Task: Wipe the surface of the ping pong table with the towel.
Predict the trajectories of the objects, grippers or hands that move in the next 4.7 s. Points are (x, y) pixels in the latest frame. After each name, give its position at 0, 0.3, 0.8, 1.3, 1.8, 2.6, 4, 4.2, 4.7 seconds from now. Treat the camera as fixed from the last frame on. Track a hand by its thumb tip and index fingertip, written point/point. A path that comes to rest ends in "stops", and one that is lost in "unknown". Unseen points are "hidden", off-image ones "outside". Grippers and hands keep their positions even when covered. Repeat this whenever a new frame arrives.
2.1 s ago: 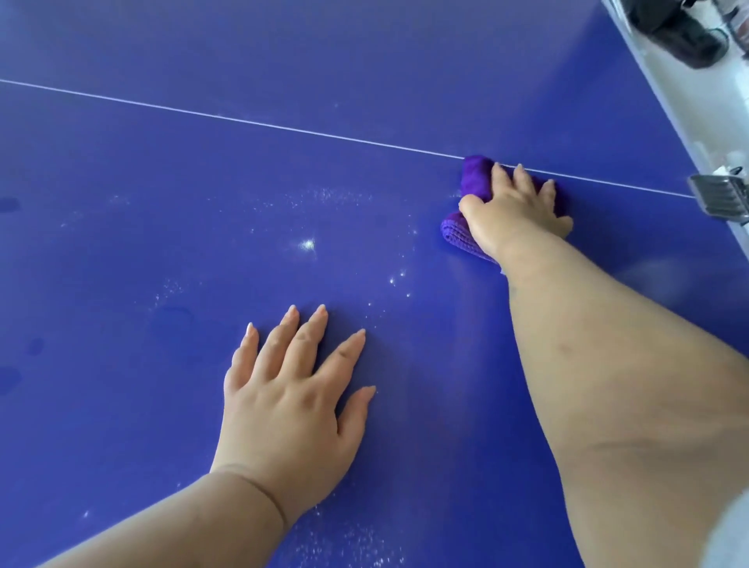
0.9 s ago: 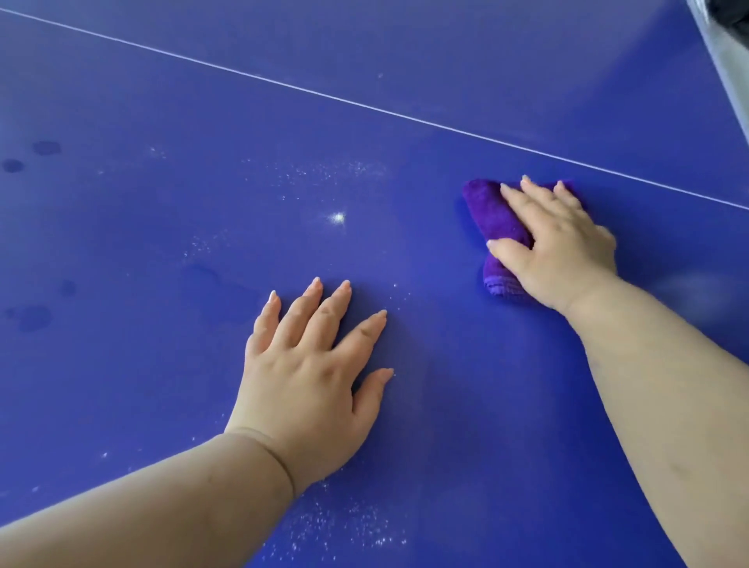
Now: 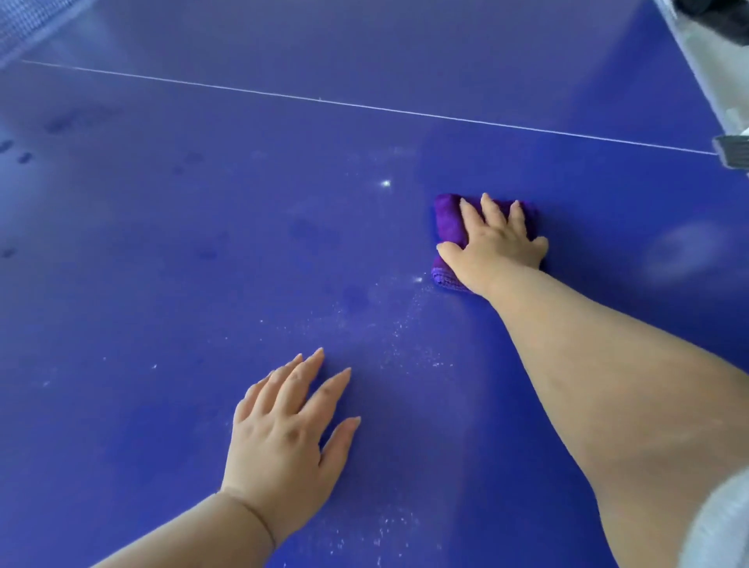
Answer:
folded purple towel: (483, 242) (489, 372) (439, 299) (501, 345) (515, 550) outside (363, 454) (292, 473) (359, 399)
left hand: (347, 416)/(340, 379) (350, 430)/(342, 392) (348, 431)/(338, 392) (287, 510)/(289, 460) (289, 511)/(292, 463) (143, 552)/(147, 475) (150, 528)/(157, 460) (148, 530)/(155, 461) (189, 411)/(185, 358)
right hand: (442, 239)/(465, 200) (456, 401)/(438, 334) (396, 310)/(404, 254) (454, 346)/(478, 293) outside/(469, 481) outside (309, 446)/(379, 398) (230, 476)/(295, 404) (299, 395)/(363, 335)

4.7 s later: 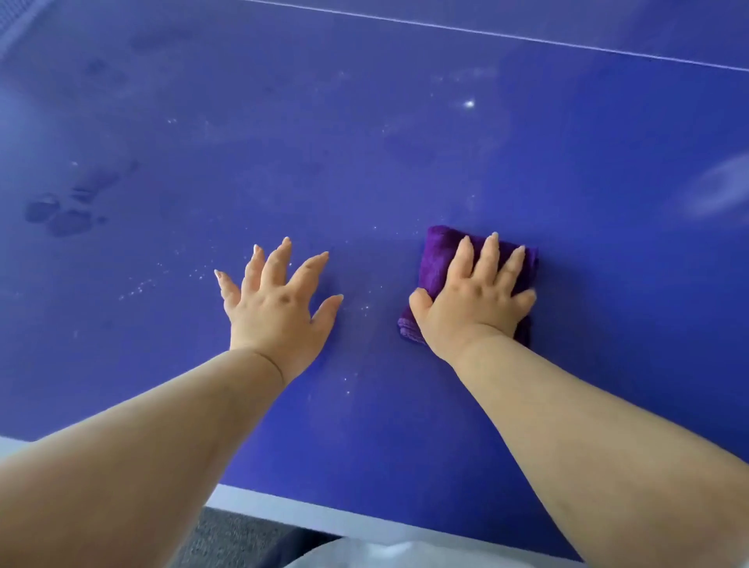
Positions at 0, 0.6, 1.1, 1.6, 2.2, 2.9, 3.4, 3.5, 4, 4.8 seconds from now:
folded purple towel: (470, 289) (479, 295) (451, 168) (491, 141) (505, 137) (498, 102) (447, 172) (473, 176) (514, 94) (497, 88)
left hand: (334, 295)/(320, 255) (363, 202)/(350, 171) (360, 206)/(349, 181) (360, 206)/(350, 181) (358, 207)/(348, 182) (358, 207)/(346, 182) (358, 199)/(347, 184) (352, 183)/(345, 172) (351, 136)/(342, 121) (350, 140)/(340, 126)
right hand: (418, 287)/(470, 237) (436, 304)/(465, 261) (408, 168)/(448, 130) (458, 137)/(497, 105) (474, 136)/(507, 105) (469, 100)/(495, 69) (417, 185)/(422, 140) (444, 186)/(446, 146) (484, 91)/(509, 61) (474, 91)/(483, 58)

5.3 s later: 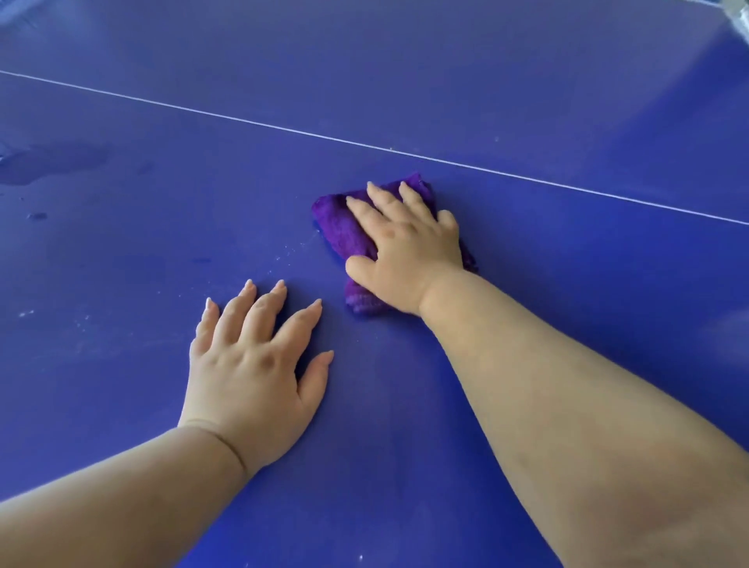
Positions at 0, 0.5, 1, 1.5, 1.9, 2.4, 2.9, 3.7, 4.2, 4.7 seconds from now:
folded purple towel: (390, 242) (441, 207) (520, 426) (377, 364) (521, 497) outside outside outside outside outside
left hand: (321, 355)/(308, 314) (319, 355)/(306, 315) (264, 441)/(273, 397) (232, 475)/(244, 419) outside outside outside outside outside outside
right hand: (351, 256)/(350, 198) (399, 209)/(413, 161) (474, 445)/(480, 352) (316, 369)/(342, 294) (455, 497)/(489, 410) outside outside/(390, 486) outside outside outside

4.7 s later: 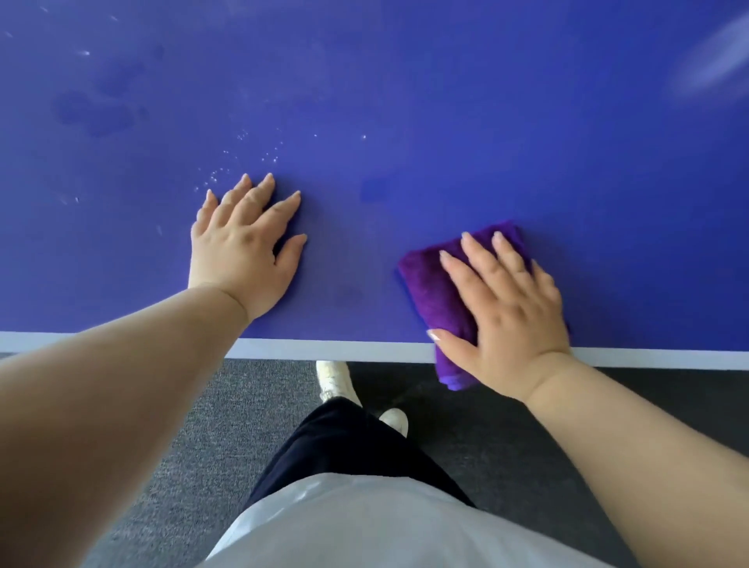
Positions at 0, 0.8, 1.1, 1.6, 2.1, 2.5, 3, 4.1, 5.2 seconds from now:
folded purple towel: (480, 302) (401, 290) (341, 174) (377, 243) (327, 295) (321, 97) (370, 157) (375, 47) outside
left hand: (298, 234)/(290, 196) (210, 180)/(210, 145) (205, 174)/(209, 143) (203, 172)/(210, 140) (193, 171)/(207, 141) (197, 171)/(208, 148) (198, 86)/(206, 69) (223, 8)/outside (225, 6)/outside
right hand: (434, 327)/(448, 260) (354, 281)/(389, 240) (279, 162)/(331, 118) (324, 229)/(383, 192) (279, 305)/(324, 242) (261, 91)/(318, 49) (323, 159)/(363, 113) (332, 51)/(361, 10) outside

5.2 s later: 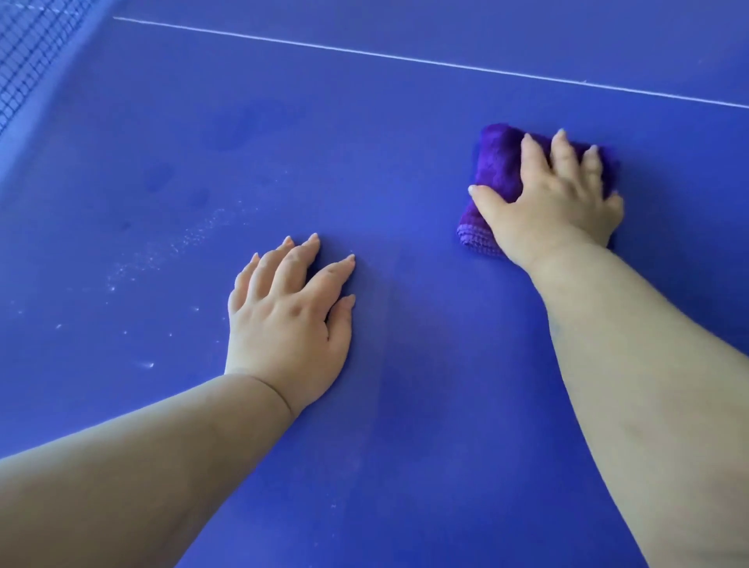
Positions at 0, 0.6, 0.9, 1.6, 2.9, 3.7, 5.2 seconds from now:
folded purple towel: (540, 193) (563, 229) (511, 121) (563, 162) (402, 216) (376, 356) outside
left hand: (339, 297)/(341, 264) (338, 298)/(339, 265) (336, 297)/(340, 266) (343, 297)/(342, 265) (260, 413)/(262, 373) outside/(194, 563) outside
right hand: (478, 187)/(531, 139) (508, 230)/(541, 169) (456, 126)/(493, 71) (516, 168)/(538, 109) (338, 221)/(374, 158) (308, 360)/(355, 288) outside

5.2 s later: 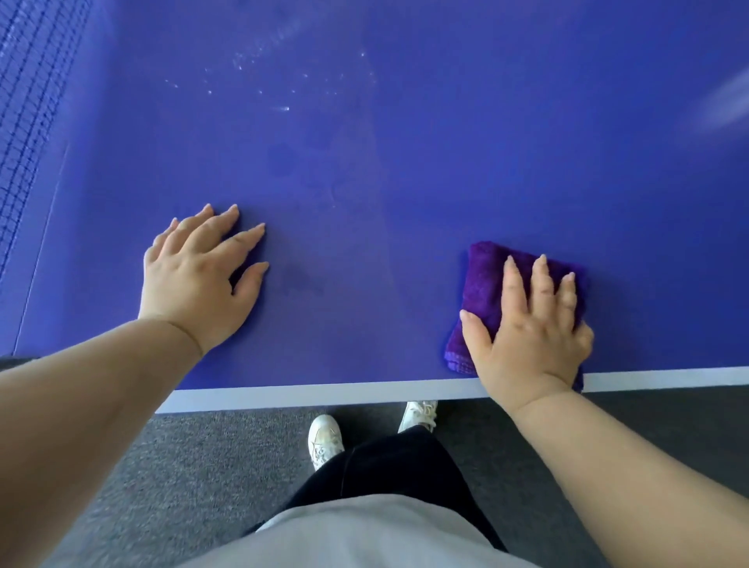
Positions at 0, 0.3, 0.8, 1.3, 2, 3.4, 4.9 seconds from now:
folded purple towel: (518, 315) (363, 318) (418, 238) (390, 303) (382, 132) (378, 75) outside
left hand: (259, 261)/(256, 230) (254, 261)/(253, 231) (255, 260)/(255, 233) (247, 253)/(237, 220) (232, 98)/(226, 76) (242, 20)/outside (234, 16)/(231, 7)
right hand: (466, 312)/(513, 264) (303, 336)/(336, 267) (365, 243)/(400, 186) (351, 326)/(363, 261) (335, 137)/(370, 85) (337, 76)/(373, 34) outside

